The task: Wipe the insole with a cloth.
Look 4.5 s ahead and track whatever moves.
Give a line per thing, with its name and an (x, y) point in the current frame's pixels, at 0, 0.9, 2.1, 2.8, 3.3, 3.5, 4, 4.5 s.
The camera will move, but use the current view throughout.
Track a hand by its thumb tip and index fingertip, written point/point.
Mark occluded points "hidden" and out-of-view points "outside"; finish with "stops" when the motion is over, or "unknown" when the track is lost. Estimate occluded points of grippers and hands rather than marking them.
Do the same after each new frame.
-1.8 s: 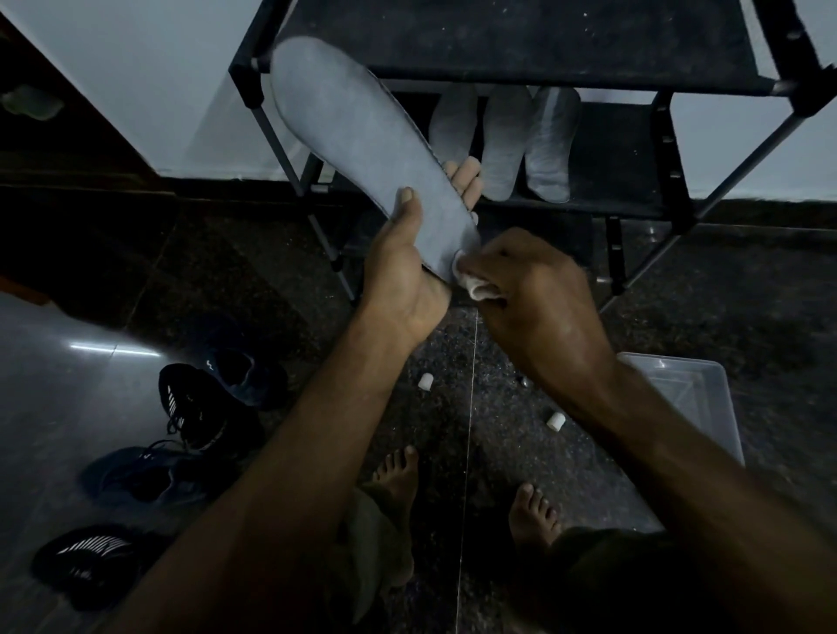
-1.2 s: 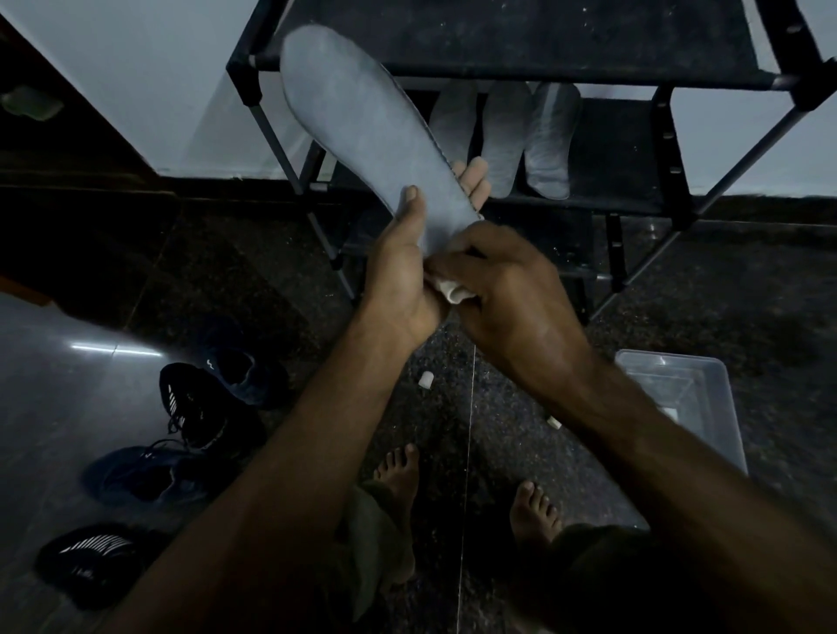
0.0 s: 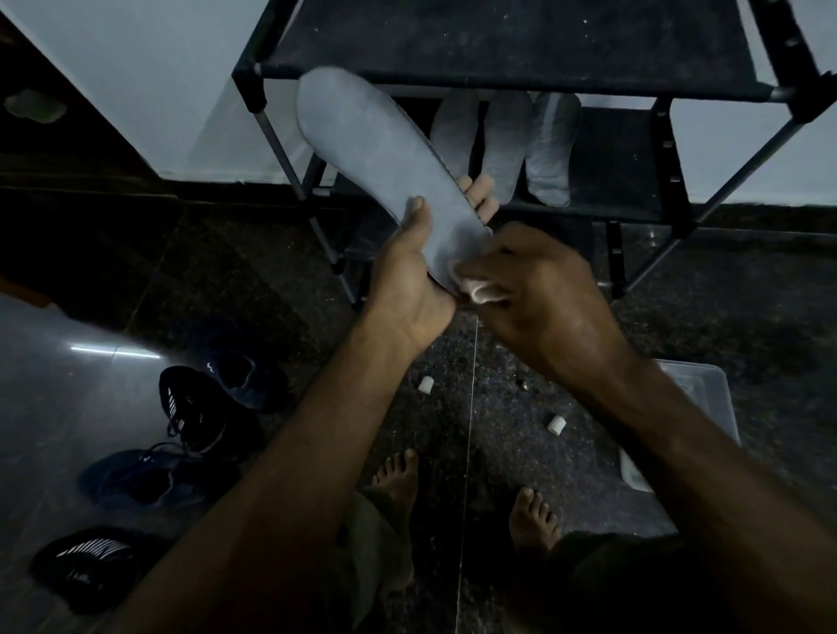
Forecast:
smooth gray insole: (396, 173) (410, 175) (429, 176) (416, 235) (432, 251) (436, 249) (450, 255) (468, 278)
small white cloth: (479, 288) (497, 269) (535, 237) (516, 303) (498, 243) (447, 291) (455, 281) (486, 260)
left hand: (420, 200)/(469, 185) (434, 207)/(492, 198) (453, 211)/(509, 201) (372, 179)/(436, 168) (380, 191)/(447, 185) (391, 200)/(454, 192) (408, 207)/(476, 202) (423, 216)/(497, 219)
right hand: (463, 288)/(458, 278) (484, 262)/(484, 265) (512, 222)/(502, 212) (482, 310)/(484, 292) (495, 235)/(479, 222) (436, 281)/(436, 292) (447, 269)/(444, 285) (488, 256)/(480, 261)

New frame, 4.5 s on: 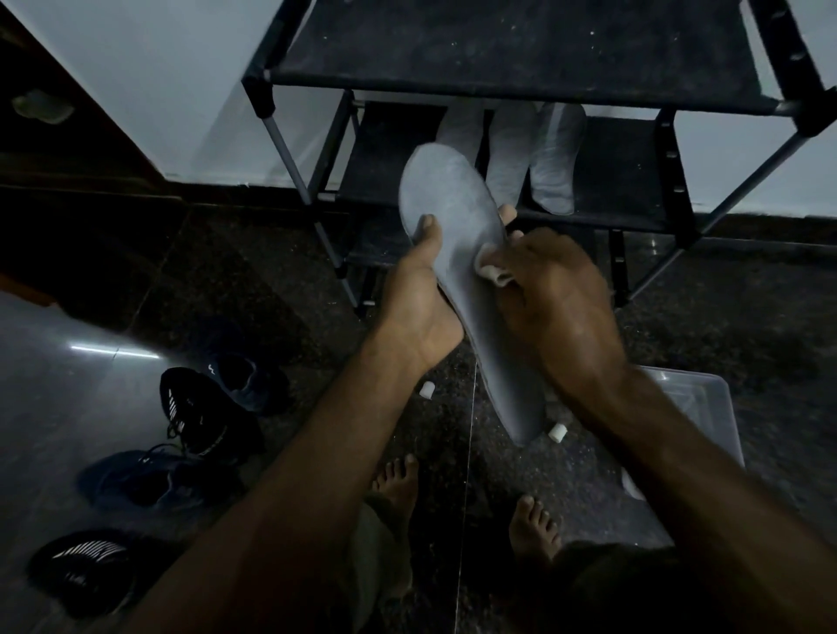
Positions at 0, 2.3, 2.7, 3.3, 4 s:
smooth gray insole: (473, 285) hidden hidden (496, 354) (486, 354)
small white cloth: (492, 268) (486, 253) (489, 252) (524, 236) (488, 257)
right hand: (494, 264)/(486, 269) (499, 266)/(484, 248) (507, 267)/(490, 247) (530, 244)/(520, 229) (504, 268)/(487, 250)

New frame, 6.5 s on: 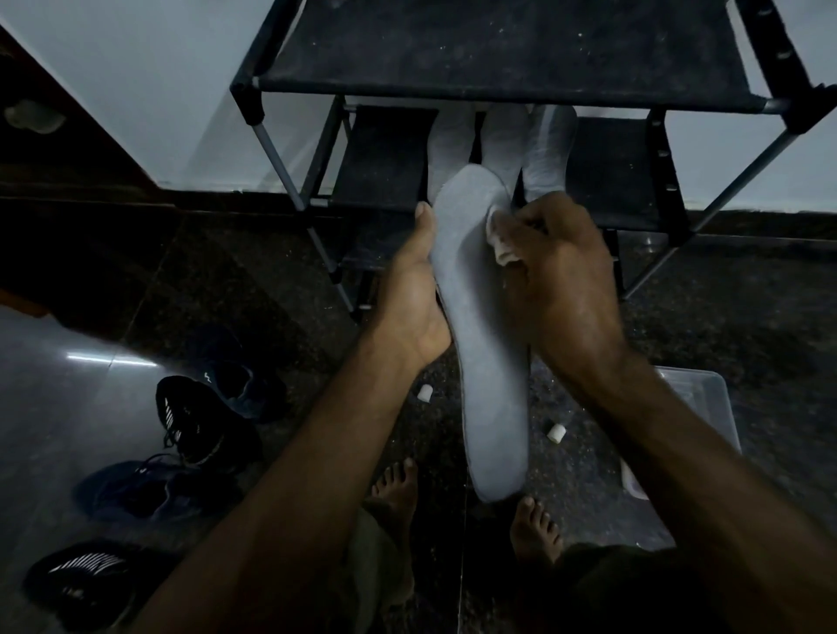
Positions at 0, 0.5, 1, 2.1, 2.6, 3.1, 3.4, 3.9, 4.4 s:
smooth gray insole: (488, 327) (474, 319) (458, 326) (464, 249) (446, 226) (430, 205) (402, 198) (376, 197) (389, 214)
small white cloth: (500, 238) (472, 258) (439, 287) (514, 251) (454, 286) (468, 274) (438, 302) (457, 292) (494, 311)
left hand: (422, 214)/(476, 231) (414, 208)/(479, 230) (405, 189)/(470, 219) (399, 192)/(472, 200) unknown
right hand: (520, 259)/(504, 242) (490, 265)/(470, 254) (452, 291)/(435, 276) (499, 246)/(490, 224) (476, 291)/(445, 275) (472, 273)/(455, 264) (422, 291)/(417, 287) (436, 289)/(433, 280) (474, 296)/(468, 301)

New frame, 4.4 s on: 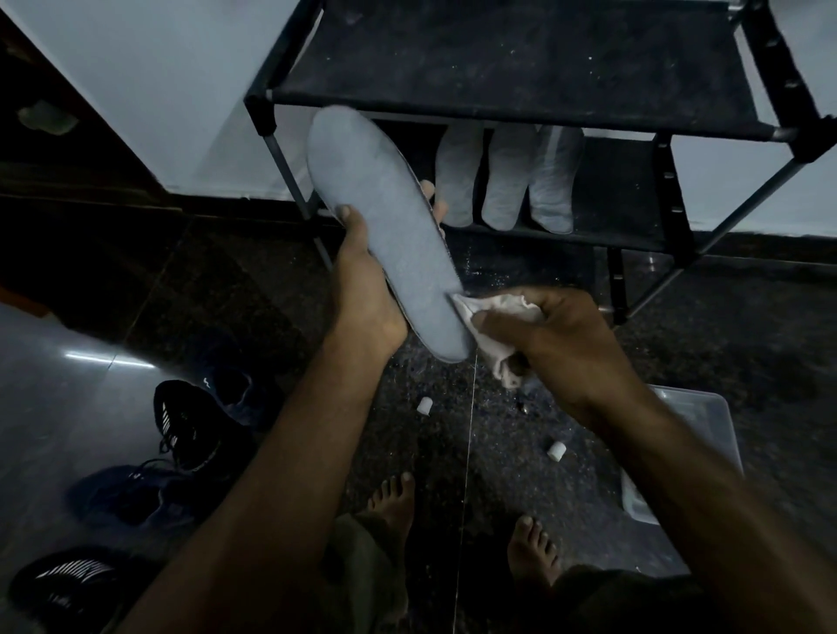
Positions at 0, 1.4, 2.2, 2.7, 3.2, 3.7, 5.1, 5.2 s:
smooth gray insole: (396, 229) (662, 32) (690, 55) stops
small white cloth: (500, 329) (717, 116) (723, 116) (728, 117) (751, 121) (622, 228) (589, 294) (572, 303)
gray insole with white streaks: (555, 178) (555, 178) (555, 178) (555, 178) (555, 178) (555, 178) (539, 286) (521, 297)
left hand: (350, 205)/(420, 195) (630, 28)/(633, 41) (657, 64)/(655, 68) (654, 72)/(653, 72) (599, 48)/(607, 51) (540, 207)/(538, 210) (533, 311)/(523, 319) (518, 325)/(511, 348)
right hand: (480, 314)/(473, 319) (700, 91)/(688, 114) (724, 97)/(718, 116) (729, 93)/(722, 111) (751, 90)/(734, 117) (616, 216)/(617, 221) (573, 288)/(568, 292) (555, 294)/(549, 298)

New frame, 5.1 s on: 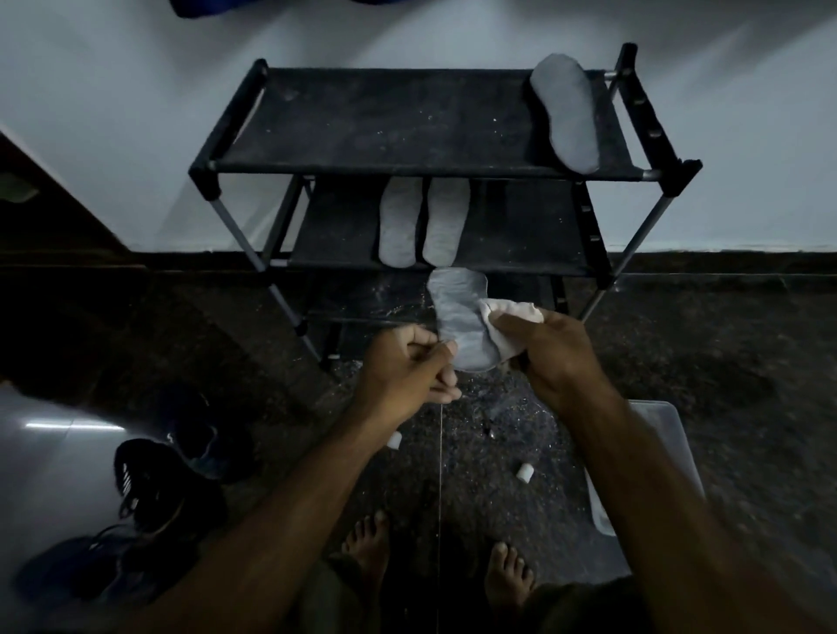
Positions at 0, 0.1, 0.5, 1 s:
small white cloth: (507, 322) (492, 330) (445, 335) (422, 349)
gray insole with white streaks: (462, 318) (445, 329) (379, 321) (344, 333)
left hand: (455, 341)/(449, 349) (441, 355)/(440, 376) (303, 291)/(389, 286) (281, 269)/(352, 261)
right hand: (493, 317)/(490, 321) (476, 324)/(473, 328) (427, 333)/(420, 326) (406, 343)/(403, 349)

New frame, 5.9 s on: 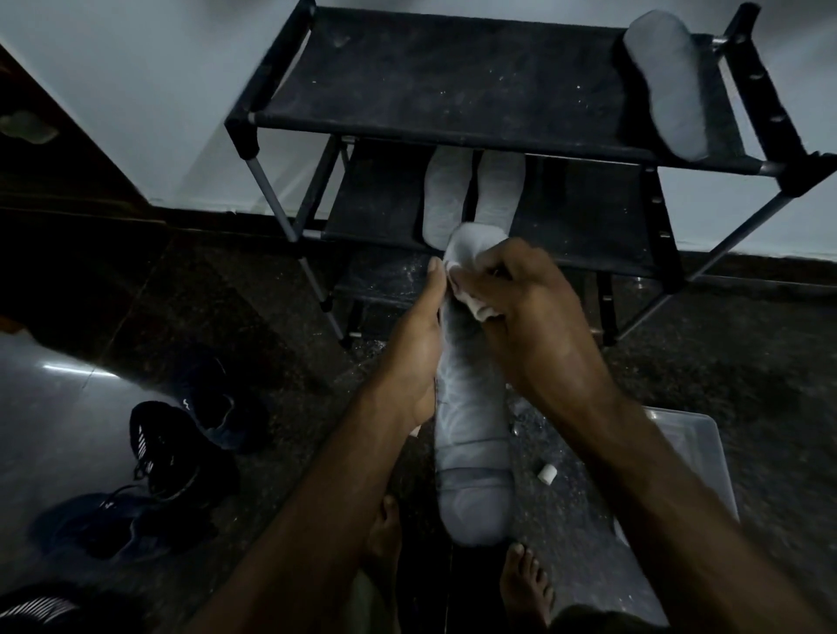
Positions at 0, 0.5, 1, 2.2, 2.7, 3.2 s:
small white cloth: (471, 290) (485, 291) (490, 284) (479, 286) (472, 297) (485, 289)
right hand: (494, 305)/(465, 284) (499, 297)/(478, 278) (490, 288)/(487, 279) (462, 267)/(475, 281) (495, 297)/(469, 282) (500, 298)/(479, 278)

